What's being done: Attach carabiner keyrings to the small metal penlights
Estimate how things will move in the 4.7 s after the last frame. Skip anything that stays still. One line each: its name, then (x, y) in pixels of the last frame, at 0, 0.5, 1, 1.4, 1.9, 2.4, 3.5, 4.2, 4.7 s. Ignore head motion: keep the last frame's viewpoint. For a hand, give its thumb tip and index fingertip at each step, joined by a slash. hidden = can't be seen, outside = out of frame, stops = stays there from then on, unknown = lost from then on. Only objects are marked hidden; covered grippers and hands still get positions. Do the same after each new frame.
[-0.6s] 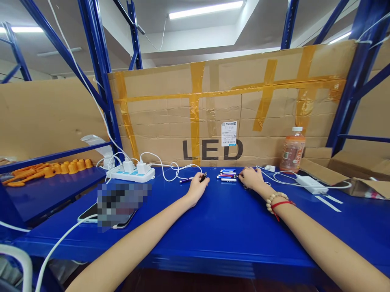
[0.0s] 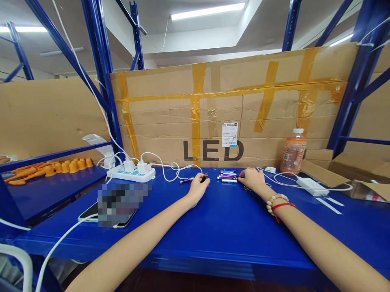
left hand: (209, 180)/(207, 181) (210, 176)/(207, 180) (206, 169)/(203, 177) (203, 172)/(200, 177) (204, 174)/(201, 179) (207, 174)/(203, 178) (209, 176)/(210, 180) (202, 183)/(201, 182) (198, 183)/(200, 182)
right hand: (240, 177)/(240, 179) (240, 168)/(239, 170) (208, 178)/(205, 178) (206, 181)/(202, 177) (207, 185)/(209, 188) (208, 181)/(208, 184) (211, 174)/(207, 171) (209, 182)/(206, 182) (212, 184)/(207, 184)

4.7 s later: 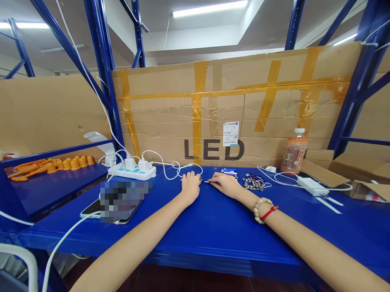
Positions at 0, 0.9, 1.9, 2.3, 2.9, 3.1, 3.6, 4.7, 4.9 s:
black metal penlight: (200, 182) (200, 182) (198, 181) (185, 184) stops
silver metal penlight: hidden hidden (222, 176) (215, 179) (215, 186) (214, 186) (214, 186) (212, 181) (212, 180)
left hand: (198, 181)/(200, 180) (199, 183)/(196, 179) (196, 180)/(193, 175) (210, 186)/(210, 181) (219, 192)/(219, 188) (219, 191)/(218, 190) (216, 187)/(220, 186) (220, 184)/(215, 183) (222, 186)/(217, 183)
right hand: (212, 183)/(207, 183) (219, 178)/(218, 176) (222, 179)/(224, 178) (214, 180)/(215, 181) (218, 179)/(213, 178) (221, 177)/(216, 175) (241, 170)/(236, 167) (237, 175)/(240, 175) (237, 177)/(238, 176)

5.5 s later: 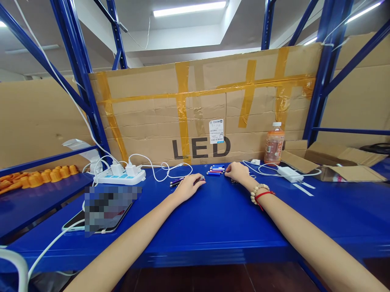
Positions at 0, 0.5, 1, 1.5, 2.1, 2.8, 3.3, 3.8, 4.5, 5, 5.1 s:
silver metal penlight: (200, 179) (196, 174) stops
small metal split ring: hidden (205, 167) (196, 169) (197, 169) (196, 173) hidden hidden hidden hidden hidden hidden
left hand: (205, 181)/(204, 183) (200, 174)/(200, 177) (198, 173)/(199, 175) (197, 173)/(198, 176) (196, 175)/(199, 176) (199, 174)/(197, 178) stops
right hand: (227, 174)/(227, 173) (206, 167)/(206, 168) (198, 169)/(197, 170) (198, 170)/(197, 171) (197, 174)/(197, 174) (224, 173)/(223, 172) stops

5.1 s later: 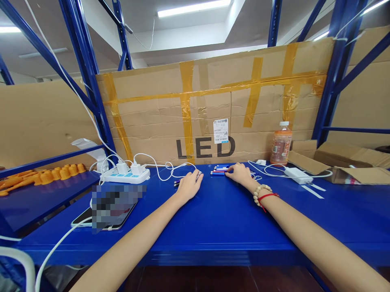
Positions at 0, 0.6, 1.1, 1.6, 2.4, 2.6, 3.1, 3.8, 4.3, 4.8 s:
small carabiner keyring: hidden hidden hidden hidden (213, 172) (205, 179) (205, 180) (208, 178) (208, 178) (204, 177)
right hand: (226, 173)/(228, 172) (229, 173)/(230, 174) (229, 174)/(230, 175) (228, 174)/(229, 175) (215, 172)/(215, 173) (205, 181)/(205, 181) (205, 180)/(204, 181) (202, 172)/(202, 172) (204, 168)/(203, 173) (206, 181)/(206, 177)

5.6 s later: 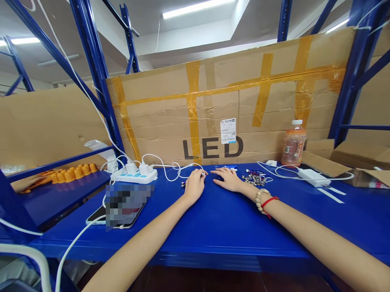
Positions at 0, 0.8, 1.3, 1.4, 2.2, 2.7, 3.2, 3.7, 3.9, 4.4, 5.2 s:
right hand: (214, 180)/(211, 171) (203, 176)/(201, 173) (206, 176)/(205, 177) (206, 176)/(205, 177) (209, 177)/(206, 176) (209, 176)/(207, 175) (208, 170)/(206, 167) (206, 172)/(202, 170) (205, 172)/(202, 170) (205, 171)/(201, 169) (244, 169)/(244, 169)

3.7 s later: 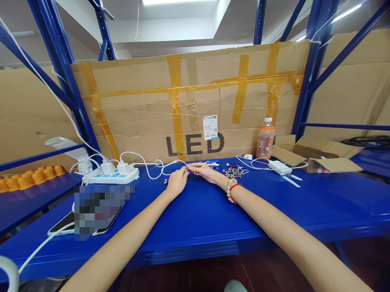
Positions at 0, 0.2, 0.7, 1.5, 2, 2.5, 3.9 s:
left hand: (188, 171)/(189, 173) (189, 171)/(190, 173) (188, 170)/(190, 169) (188, 167)/(187, 166) (187, 168)/(187, 166) (190, 171)/(190, 168) (193, 171)/(194, 171)
right hand: (188, 168)/(185, 166) (188, 169)/(185, 167) (187, 167)/(184, 165) (224, 164)/(224, 163) (224, 158)/(223, 155) (185, 161)/(185, 159) (196, 166)/(193, 163)

